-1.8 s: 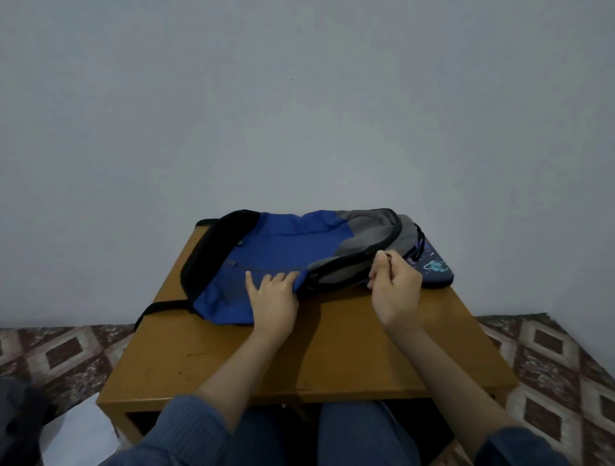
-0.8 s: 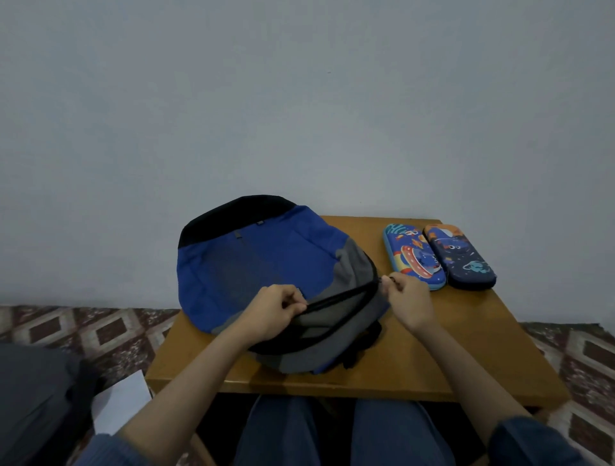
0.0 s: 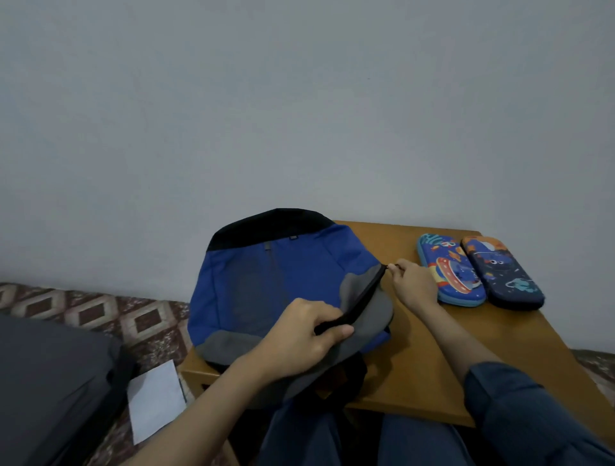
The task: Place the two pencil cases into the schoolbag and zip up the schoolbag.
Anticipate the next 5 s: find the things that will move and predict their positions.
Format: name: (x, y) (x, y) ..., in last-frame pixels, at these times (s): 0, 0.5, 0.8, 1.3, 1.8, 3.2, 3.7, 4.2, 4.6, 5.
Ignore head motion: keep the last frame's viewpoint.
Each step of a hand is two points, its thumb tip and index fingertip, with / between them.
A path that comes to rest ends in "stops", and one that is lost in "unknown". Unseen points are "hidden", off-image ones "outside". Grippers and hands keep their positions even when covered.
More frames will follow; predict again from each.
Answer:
blue and grey backpack: (283, 293) (299, 284) (313, 284) (316, 288) (331, 297) (314, 298) (313, 298) (326, 297) (327, 294) (321, 300)
dark navy space pencil case: (502, 272) (502, 272) (502, 272) (502, 272) (502, 272) (499, 266) (503, 268) (478, 263) (376, 298) (355, 320)
left hand: (352, 321)/(325, 336) (385, 271)/(383, 287) (402, 304)/(392, 292) (359, 335)/(348, 343) (347, 276)/(349, 286) (356, 306)/(328, 279) (349, 304)/(328, 283) (333, 279)/(328, 269) (344, 256)/(343, 247) (352, 275)/(339, 251)
right hand: (392, 263)/(396, 279) (424, 276)/(417, 293) (437, 311)/(440, 330) (409, 323)/(410, 327) (458, 337)/(466, 351) (484, 292)/(508, 272) (488, 296)/(513, 271) (486, 289)/(488, 260) (375, 330)/(362, 288) (352, 335)/(347, 313)

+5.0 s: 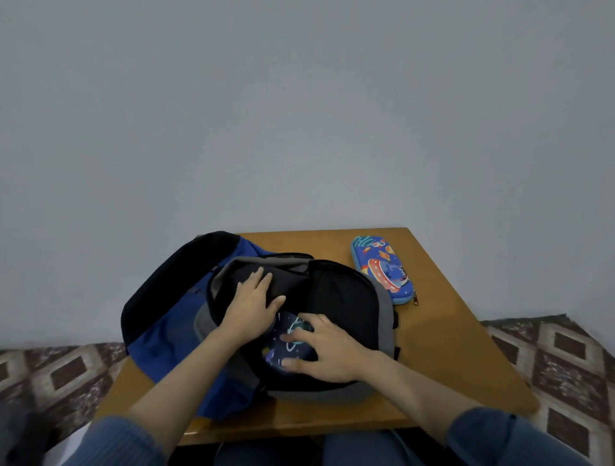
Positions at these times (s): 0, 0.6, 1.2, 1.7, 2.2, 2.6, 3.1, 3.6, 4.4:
bright blue UFO pencil case: (382, 268) (381, 267) (388, 263) (374, 294) (316, 296) (316, 301) hidden hidden hidden
left hand: (282, 292)/(268, 268) (292, 302)/(281, 285) (291, 303)/(278, 285) (272, 287)/(266, 288) (268, 290)/(258, 276) (226, 302)/(200, 298) (346, 334)/(347, 330) (262, 435)/(266, 373) (246, 386)/(247, 372)
right hand: (283, 361)/(280, 335) (392, 279)/(405, 288) (404, 263)/(416, 268) (414, 267)/(412, 283) (327, 278)/(344, 284) (326, 302)/(333, 290) (413, 268)/(400, 270) (291, 328)/(291, 350) (268, 368)/(264, 389)

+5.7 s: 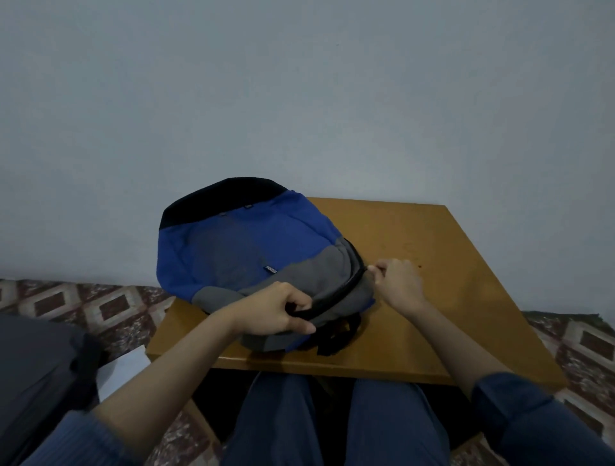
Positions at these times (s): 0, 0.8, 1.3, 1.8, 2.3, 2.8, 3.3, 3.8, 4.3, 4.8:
blue and grey backpack: (264, 261) (281, 259) (289, 268) (294, 272) (320, 282) (326, 285) (324, 229) (322, 202) (323, 217) (325, 131)
left hand: (315, 327)/(288, 313) (411, 268)/(410, 269) (292, 245)/(289, 240) (294, 250)/(271, 249) (339, 264)/(322, 274) (270, 241)/(263, 256) (252, 198)/(253, 203) (228, 177)/(236, 178) (290, 237)/(272, 210) (289, 158)/(273, 140)
right hand: (373, 263)/(375, 283) (426, 257)/(426, 272) (354, 267)/(353, 268) (339, 287)/(333, 269) (361, 250)/(363, 235) (364, 238)/(368, 250) (376, 173)/(373, 172) (396, 151)/(390, 147) (355, 239)/(367, 217) (355, 154)/(363, 145)

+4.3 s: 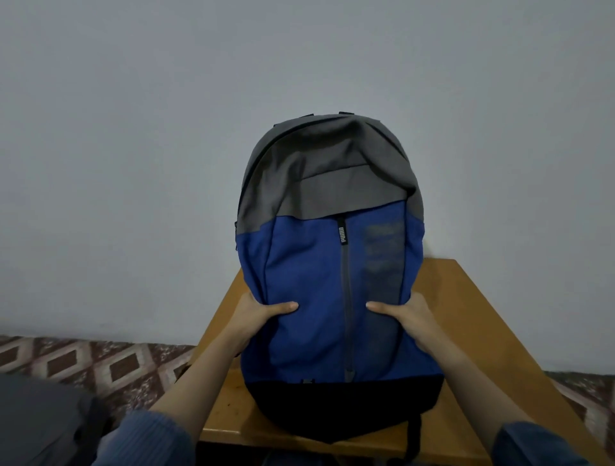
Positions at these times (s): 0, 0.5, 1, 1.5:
blue and grey backpack: (332, 281) (332, 200) (324, 185) (324, 200)
left hand: (301, 301)/(284, 275) (300, 225)/(285, 208) (297, 204)/(287, 191) (296, 215)/(280, 214)
right hand: (365, 303)/(375, 279) (361, 220)/(368, 210) (345, 202)/(349, 195) (347, 212)/(369, 204)

